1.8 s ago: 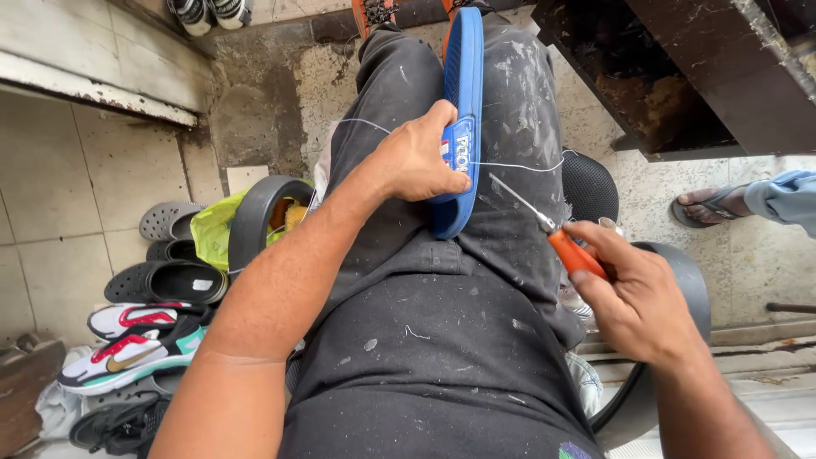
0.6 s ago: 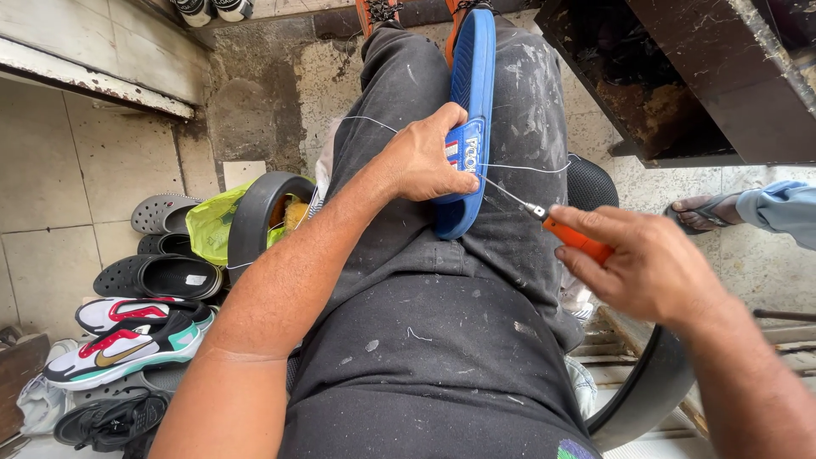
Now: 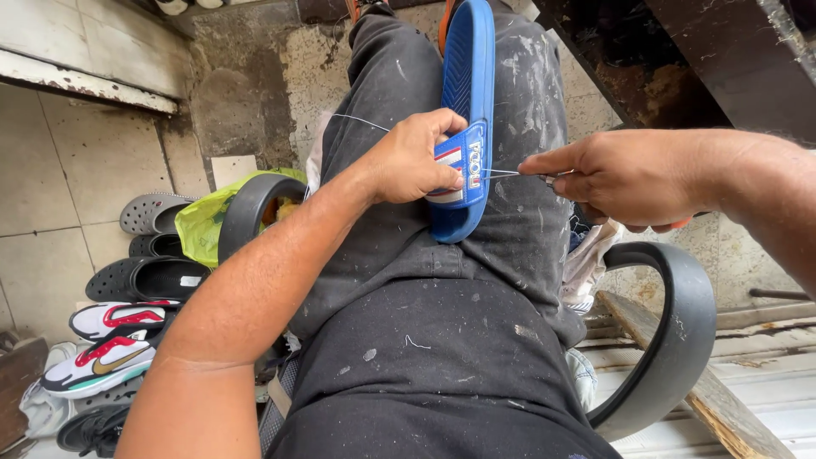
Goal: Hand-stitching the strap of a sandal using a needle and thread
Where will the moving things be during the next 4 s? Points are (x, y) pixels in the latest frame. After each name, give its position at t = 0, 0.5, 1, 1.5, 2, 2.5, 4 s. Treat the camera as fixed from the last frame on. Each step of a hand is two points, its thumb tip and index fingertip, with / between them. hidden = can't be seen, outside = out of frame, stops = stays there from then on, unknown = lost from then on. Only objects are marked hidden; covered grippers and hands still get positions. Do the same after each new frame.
blue slide sandal with striped strap: (468, 125) (466, 126) (466, 127) (465, 129) (467, 127) (489, 141) (479, 150)
orange-handled stitching awl: (580, 191) (567, 214) (556, 214) (544, 212) (540, 206) (581, 187) (571, 191)
white thread: (501, 171) (501, 171) (501, 171) (501, 171) (501, 171) (501, 171) (369, 125)
left hand: (459, 188)/(470, 145) (459, 187)/(470, 144) (459, 181)/(472, 137) (458, 182)/(473, 135) (462, 179)/(475, 132) (500, 165)/(494, 109) (518, 150)/(465, 173)
right hand: (560, 187)/(521, 169) (527, 201)/(496, 176) (519, 202)/(484, 182) (507, 201)/(481, 190) (495, 198)/(499, 177) (531, 168)/(535, 150) (526, 176)/(530, 174)

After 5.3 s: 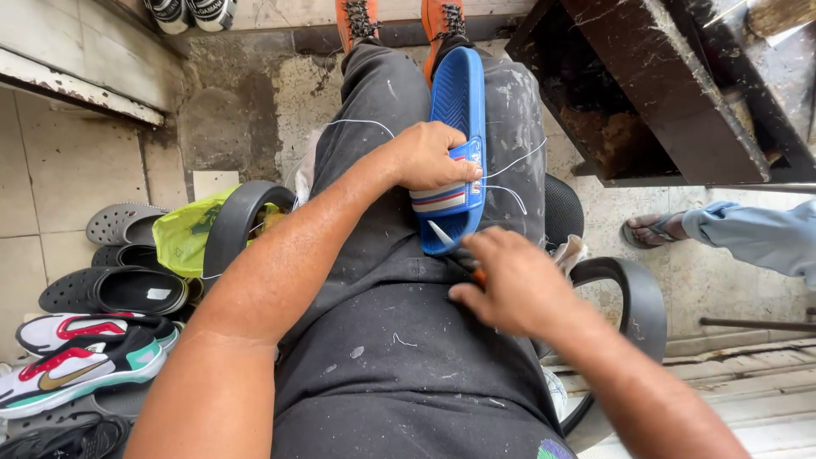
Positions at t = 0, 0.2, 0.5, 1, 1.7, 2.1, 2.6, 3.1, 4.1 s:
white thread: (501, 179) (497, 179) (500, 185) (500, 175) (496, 184) (496, 172) (488, 180) (489, 178) (398, 163)
left hand: (478, 168)/(461, 168) (476, 170)/(460, 167) (476, 182)/(460, 169) (470, 189)/(456, 168) (472, 192)/(453, 181) (478, 191)/(460, 169) (405, 179)/(397, 155) (292, 128)/(279, 116) (229, 93)/(214, 92)
right hand: (465, 280)/(473, 243) (500, 233)/(527, 215) (520, 185)/(540, 174) (520, 179)/(543, 159) (588, 225)/(570, 212) (516, 175)/(533, 167) (516, 197)/(524, 179) (550, 187)/(553, 196) (448, 209)/(501, 159)

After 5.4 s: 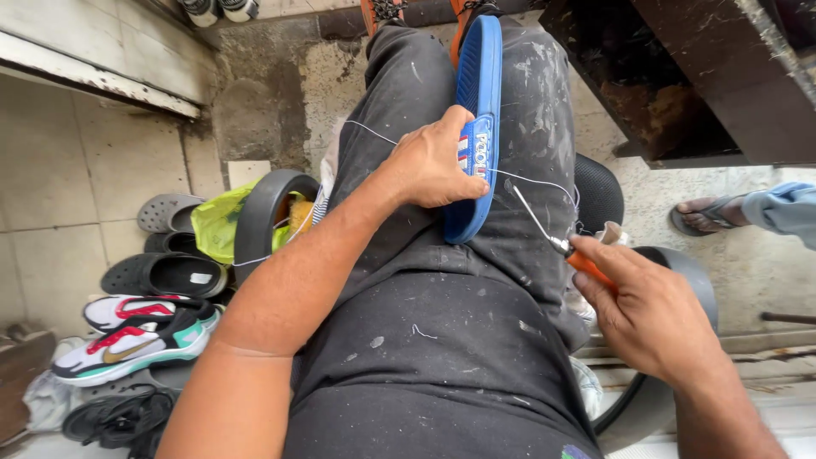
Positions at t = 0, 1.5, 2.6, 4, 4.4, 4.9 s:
blue slide sandal with striped strap: (476, 131) (478, 135) (477, 137) (488, 138) (486, 159) (486, 155)
orange-handled stitching awl: (575, 258) (561, 238) (572, 200) (580, 200) (572, 206) (579, 209)
white thread: (510, 176) (510, 176) (510, 176) (510, 176) (510, 176) (474, 140)
left hand: (484, 187)/(467, 123) (488, 190)/(480, 133) (478, 203)/(475, 150) (500, 185)/(498, 124) (506, 200)/(500, 137) (444, 133)/(442, 126)
right hand: (577, 279)/(571, 244) (561, 241)/(558, 224) (549, 191)/(508, 179) (533, 183)/(534, 181) (525, 196)/(527, 192) (534, 200)/(531, 195)

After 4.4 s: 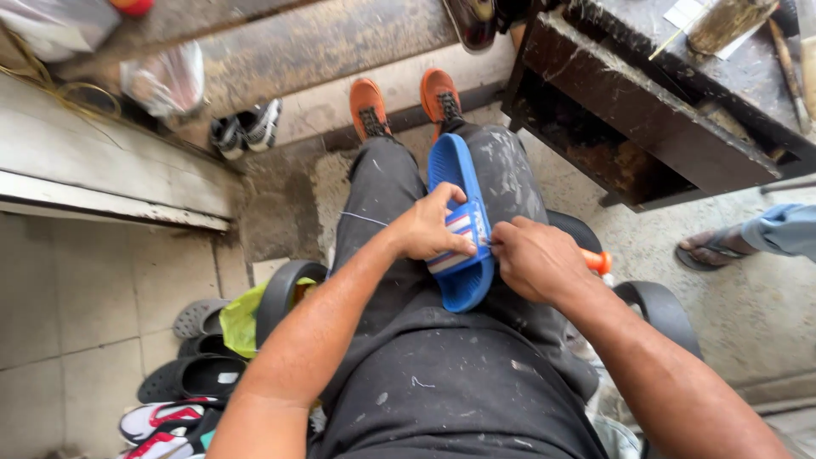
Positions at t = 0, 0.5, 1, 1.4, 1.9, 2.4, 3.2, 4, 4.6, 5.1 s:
blue slide sandal with striped strap: (462, 223) (462, 220) (456, 219) (457, 222) (448, 224) (449, 222) (449, 222) (443, 224) (437, 224) (435, 226)
orange-handled stitching awl: (542, 251) (548, 252) (539, 253) (537, 257) (536, 262) (632, 229) (470, 320) stops
white thread: (365, 218) (431, 209) (419, 222) (362, 216) (368, 215) (494, 238) (489, 240) (458, 254) (479, 241) (455, 239)
left hand: (480, 253)/(468, 204) (421, 207)/(419, 203) (387, 193)/(389, 196) (478, 221)/(447, 243) (474, 242)/(446, 257) (476, 237)/(449, 248) (468, 239)/(454, 242) (465, 241)/(451, 245) (445, 251)/(419, 233) (277, 223)/(279, 229)
right hand: (498, 249)/(500, 245) (505, 250)/(504, 247) (499, 250)/(502, 245) (498, 253)/(499, 249) (498, 255)/(503, 255) (504, 242)/(579, 244) (525, 232)/(547, 215) (537, 315)/(521, 280) (537, 247)/(540, 254) (554, 212)/(575, 178)

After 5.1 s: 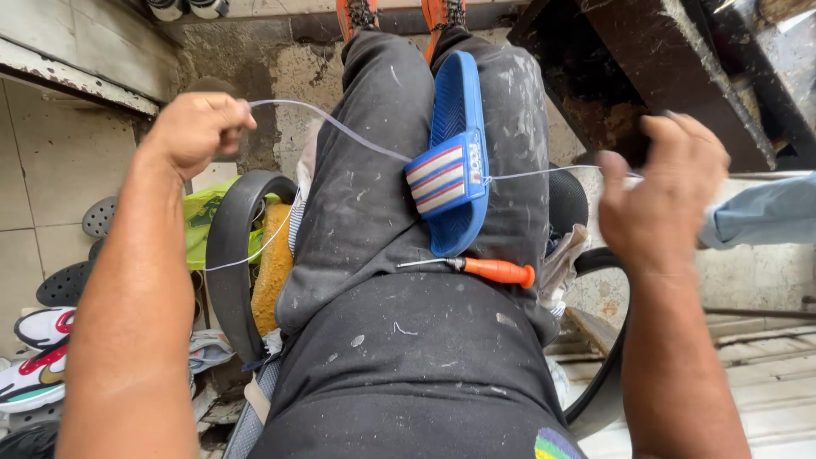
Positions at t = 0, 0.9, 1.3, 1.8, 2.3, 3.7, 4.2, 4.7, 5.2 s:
orange-handled stitching awl: (472, 266) (472, 266) (501, 282) (546, 240) (552, 230) (561, 214) (539, 222) (528, 220) (554, 222)
white thread: (495, 179) (410, 154) (495, 188) stops
left hand: (249, 116)/(251, 125) (227, 94)/(178, 65) (474, 190)/(456, 135) (465, 192)/(452, 139) (465, 194)/(454, 138) (464, 211)/(455, 165) (462, 206)/(458, 163) (460, 207)/(457, 161) (465, 196)/(472, 155)
right hand: (595, 165)/(632, 130) (486, 251)/(509, 204) (517, 296)/(511, 282) (551, 262)/(544, 227) (564, 255)/(549, 218) (562, 215)/(502, 190) (535, 214)/(485, 198) (506, 218)/(500, 204) (512, 200)/(515, 202)

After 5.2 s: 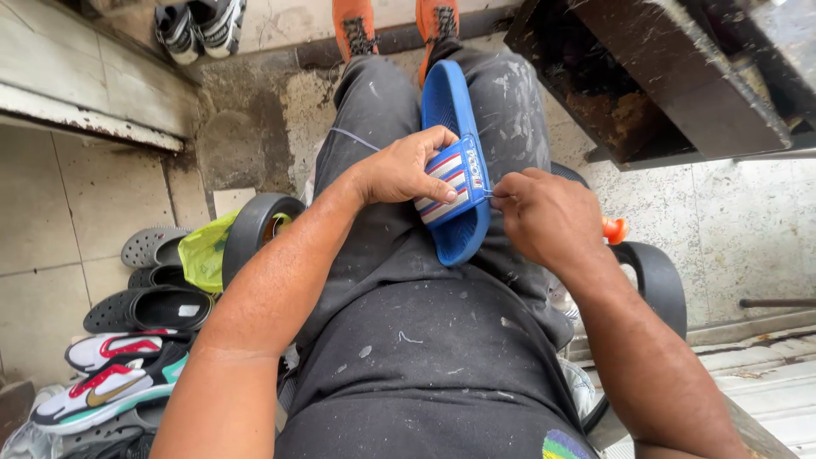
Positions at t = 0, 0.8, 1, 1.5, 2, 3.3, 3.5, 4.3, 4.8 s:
blue slide sandal with striped strap: (455, 164) (466, 180) (469, 179) (466, 184) (452, 183) (461, 173) stops
orange-handled stitching awl: (548, 215) (575, 197) (574, 196) (570, 216) (543, 219) (481, 275) stops
white thread: (357, 138) (412, 149) (422, 166) (354, 143) (347, 147) (524, 189) (523, 189) (514, 209) (510, 197)
left hand: (456, 197)/(461, 157) (346, 110)/(351, 123) (416, 123)/(417, 139) (483, 148)/(494, 186) (473, 178)/(437, 197) (478, 186)/(459, 192) (478, 187)/(458, 192) (473, 190)/(451, 200) (475, 182)/(447, 150)
right hand: (503, 197)/(506, 198) (520, 198)/(521, 196) (523, 198)/(523, 193) (516, 208)/(520, 206) (506, 206)/(514, 205) (572, 184)/(602, 174) (562, 188)/(589, 174) (628, 287)/(627, 269) (530, 202)/(546, 216)

